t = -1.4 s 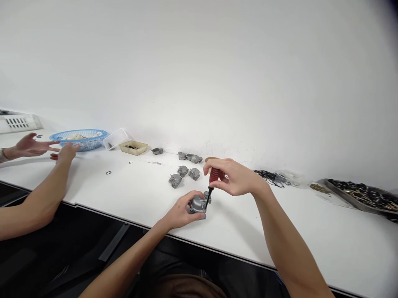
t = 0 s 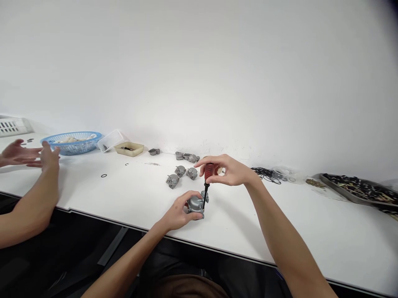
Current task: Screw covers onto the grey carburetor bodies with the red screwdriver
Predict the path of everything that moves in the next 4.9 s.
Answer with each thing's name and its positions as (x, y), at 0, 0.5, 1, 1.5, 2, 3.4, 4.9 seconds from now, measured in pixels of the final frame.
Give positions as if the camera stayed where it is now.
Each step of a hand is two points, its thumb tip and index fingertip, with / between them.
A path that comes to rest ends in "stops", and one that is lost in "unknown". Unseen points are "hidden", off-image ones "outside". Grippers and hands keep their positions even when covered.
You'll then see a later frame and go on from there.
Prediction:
red-handled screwdriver: (208, 179) (209, 180) (207, 178) (205, 176) (216, 171) (197, 177) (197, 179)
right hand: (207, 181)/(196, 169) (206, 186)/(206, 174) (208, 179)/(198, 168) (199, 178)/(204, 171) (212, 169)/(214, 165) (197, 175)/(188, 165) (196, 179)/(183, 161)

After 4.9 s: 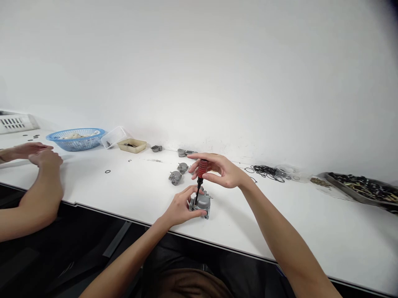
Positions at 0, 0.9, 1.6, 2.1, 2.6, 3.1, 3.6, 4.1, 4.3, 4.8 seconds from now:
left hand: (206, 212)/(202, 195) (206, 211)/(201, 195) (206, 210)/(201, 194) (206, 211)/(202, 194) (206, 210)/(202, 194) (206, 211)/(202, 194) (206, 211)/(203, 192) (206, 209)/(202, 192) (207, 208)/(204, 192) (203, 203)/(201, 188)
right hand: (200, 176)/(187, 158) (201, 178)/(191, 163) (198, 179)/(191, 166) (196, 180)/(189, 162) (194, 182)/(187, 163) (191, 184)/(184, 165) (194, 185)/(186, 169) (196, 179)/(185, 164) (194, 180)/(185, 164) (196, 176)/(188, 161)

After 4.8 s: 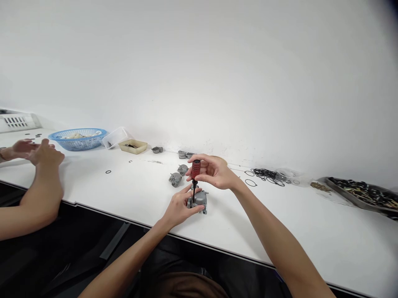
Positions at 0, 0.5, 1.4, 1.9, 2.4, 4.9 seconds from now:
red-handled screwdriver: (195, 176) (194, 173) (219, 186) (218, 191) stops
grey carburetor body with cover: (198, 200) (197, 200) (199, 201) (198, 200) (197, 197) (272, 181)
left hand: (203, 205)/(201, 190) (202, 203)/(200, 189) (200, 205)/(204, 192) (200, 203)/(202, 190) (200, 201)/(197, 187) (191, 282)/(178, 278)
right hand: (196, 178)/(189, 163) (191, 177)/(188, 160) (213, 188)/(210, 183) (208, 189)/(203, 182) (197, 211)/(194, 182) (263, 178)/(272, 173)

